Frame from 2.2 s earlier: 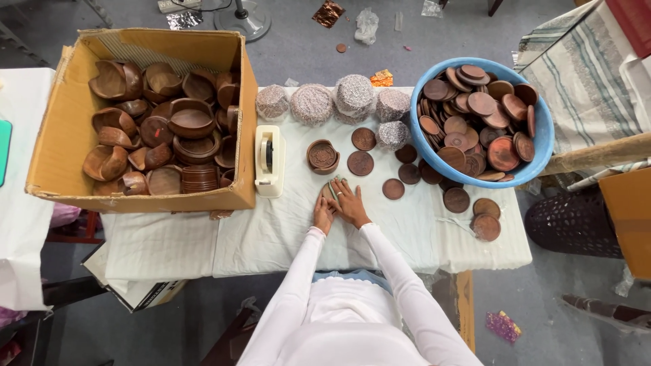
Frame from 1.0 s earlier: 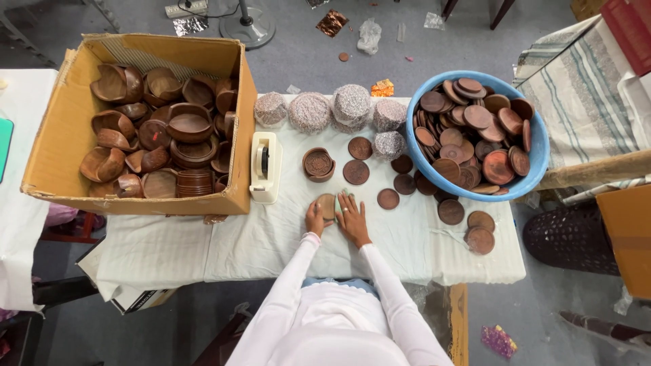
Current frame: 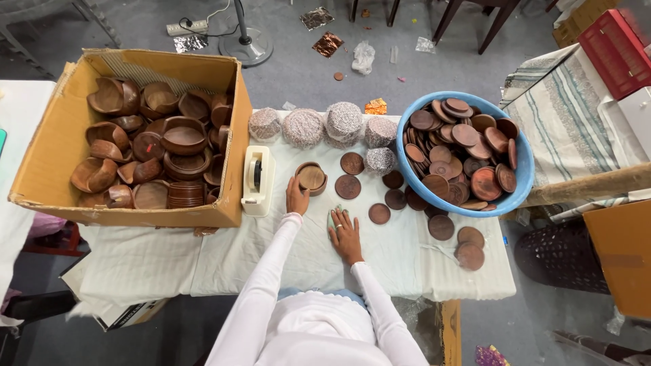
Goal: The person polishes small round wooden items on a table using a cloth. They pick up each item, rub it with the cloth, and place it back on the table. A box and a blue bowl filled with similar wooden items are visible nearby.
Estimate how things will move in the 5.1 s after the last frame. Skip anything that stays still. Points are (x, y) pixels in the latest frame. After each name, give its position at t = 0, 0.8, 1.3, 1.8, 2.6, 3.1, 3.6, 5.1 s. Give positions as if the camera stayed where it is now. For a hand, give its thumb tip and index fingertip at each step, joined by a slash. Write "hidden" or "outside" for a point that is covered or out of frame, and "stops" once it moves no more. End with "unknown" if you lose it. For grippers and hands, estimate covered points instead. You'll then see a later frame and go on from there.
dark brown wooden coaster: (348, 187) (346, 198) (334, 216) (329, 215) (345, 215) hidden hidden hidden
small pale green cloth: (336, 212) (348, 231) (348, 208) (337, 203) (331, 206) (336, 208) (324, 222) hidden
left hand: (308, 190)/(298, 173) (351, 216)/(349, 192) (323, 209)/(328, 208) (313, 209)/(325, 210) (419, 350)/(451, 357) outside (339, 195)/(331, 198) (296, 215)/(314, 213)
right hand: (330, 228)/(332, 210) (346, 239)/(347, 227) (351, 208)/(354, 200) (328, 212)/(331, 197) (320, 226)/(314, 215) (331, 218)/(336, 202) (319, 229)/(324, 218) (313, 228)/(309, 211)

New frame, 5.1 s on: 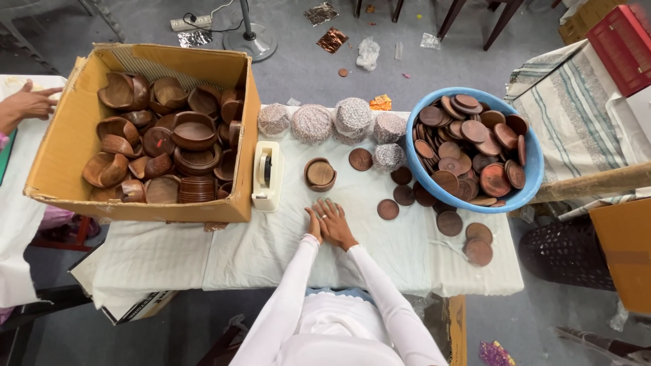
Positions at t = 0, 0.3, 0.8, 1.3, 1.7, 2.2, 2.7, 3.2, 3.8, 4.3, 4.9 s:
small pale green cloth: hidden (327, 214) (324, 212) (327, 211) (328, 210) (328, 202) (331, 201) (334, 201) hidden hidden (329, 208)
right hand: (320, 218)/(317, 202) (328, 224)/(319, 214) (324, 217)/(320, 202) (321, 215)/(315, 202) (328, 217)/(327, 203) (328, 206)/(326, 195) (317, 217)/(313, 201) (329, 207)/(335, 193) (317, 208)/(315, 194) (314, 222)/(313, 204) (323, 219)/(329, 201)

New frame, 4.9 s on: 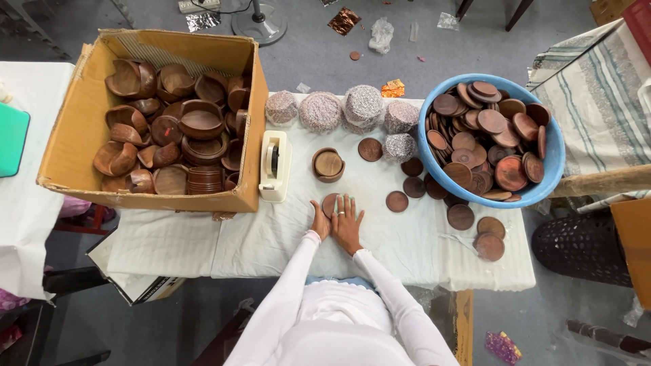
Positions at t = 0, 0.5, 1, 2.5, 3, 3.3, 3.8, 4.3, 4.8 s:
small pale green cloth: (340, 201) (329, 189) (342, 190) (335, 190) (329, 198) (336, 193) (326, 188) (343, 192) (333, 189)
left hand: (309, 198)/(336, 194) (312, 196)/(335, 195) (338, 206)/(338, 192) (332, 211)/(333, 198) (331, 206)/(330, 205) (333, 205)/(334, 197) (329, 207)/(326, 207) (338, 212)/(330, 206) (333, 207)/(332, 203)
right hand: (334, 212)/(340, 194) (328, 202)/(323, 188) (349, 187)/(344, 179) (340, 187)/(334, 184) (325, 202)/(323, 194) (337, 194)/(333, 188) (325, 200)/(321, 192) (341, 193)/(340, 187) (328, 204)/(326, 192)

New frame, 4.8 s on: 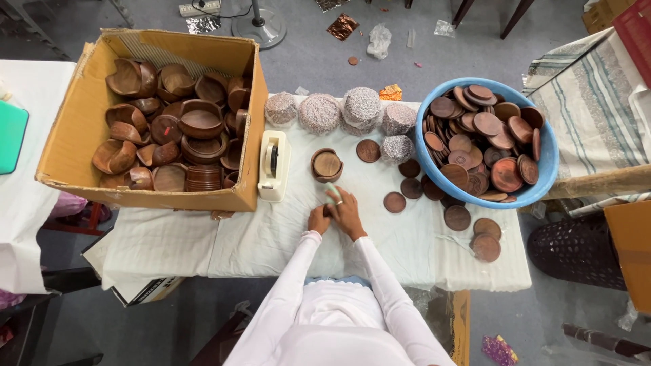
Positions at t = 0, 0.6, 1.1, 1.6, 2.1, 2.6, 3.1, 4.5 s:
right hand: (327, 206)/(326, 194) (321, 209)/(315, 200) (338, 195)/(335, 190) (323, 203)/(321, 194) (333, 196)/(334, 187) (326, 197)/(325, 186) (340, 188)/(339, 186) (340, 193)/(333, 188)

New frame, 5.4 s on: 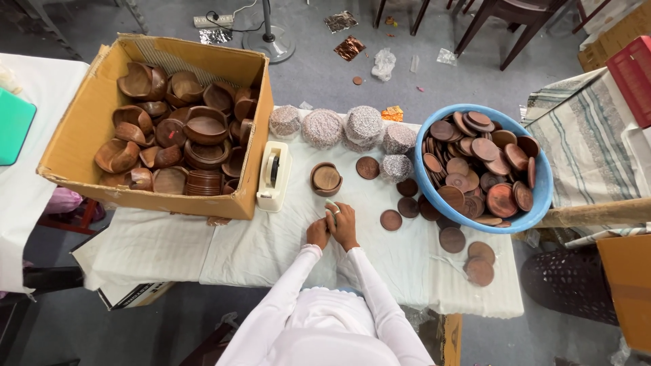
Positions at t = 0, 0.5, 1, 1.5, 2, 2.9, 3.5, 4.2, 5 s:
small pale green cloth: (332, 206) (335, 215) (334, 211) (329, 205) (331, 203) (325, 202) (345, 213) (332, 204) (313, 215)
left hand: (330, 224)/(330, 224) (329, 223)/(329, 218) (328, 225)/(325, 216) (326, 220)/(325, 216) (325, 223)/(323, 210) (326, 217)/(323, 214) (333, 219)/(322, 212) (321, 210)/(327, 210) (309, 204)/(318, 202)
right hand: (326, 212)/(326, 205) (341, 205)/(336, 202) (338, 203)/(334, 199) (323, 213)/(322, 204) (325, 211)/(325, 201) (320, 211)/(318, 202) (340, 211)/(342, 203) (325, 214)/(327, 198) (318, 219)/(312, 210)

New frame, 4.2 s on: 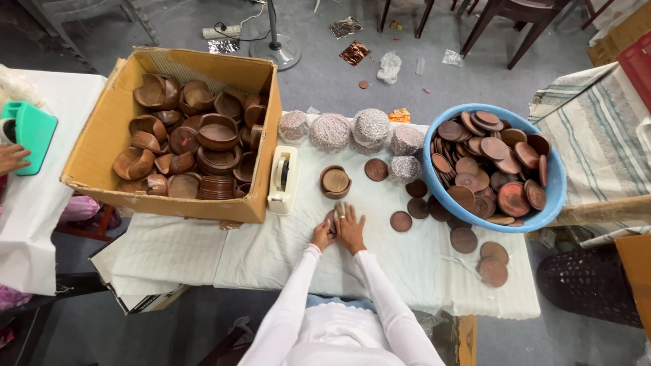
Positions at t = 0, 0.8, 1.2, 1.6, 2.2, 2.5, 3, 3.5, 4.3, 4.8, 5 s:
small pale green cloth: (341, 208) (322, 220) (339, 216) (335, 229) (334, 226) (340, 218) (338, 220) (336, 224) (332, 230) (329, 227) (339, 223)
left hand: (330, 215)/(336, 215) (318, 208)/(327, 206) (320, 215)/(328, 216) (324, 214)/(333, 216) (324, 217)/(331, 216) (324, 218)/(332, 217) (323, 218)/(331, 217) (324, 217)/(331, 217) (320, 216)/(329, 216) (321, 215)/(330, 213) (323, 220)/(329, 216)
right hand: (334, 218)/(335, 202) (327, 223)/(320, 214) (341, 222)/(335, 211) (341, 237)/(330, 224) (338, 230)/(331, 218) (343, 226)/(337, 213) (341, 227)/(334, 213) (331, 227)/(327, 213) (329, 241)/(329, 222) (329, 234)/(325, 221) (343, 230)/(337, 217)

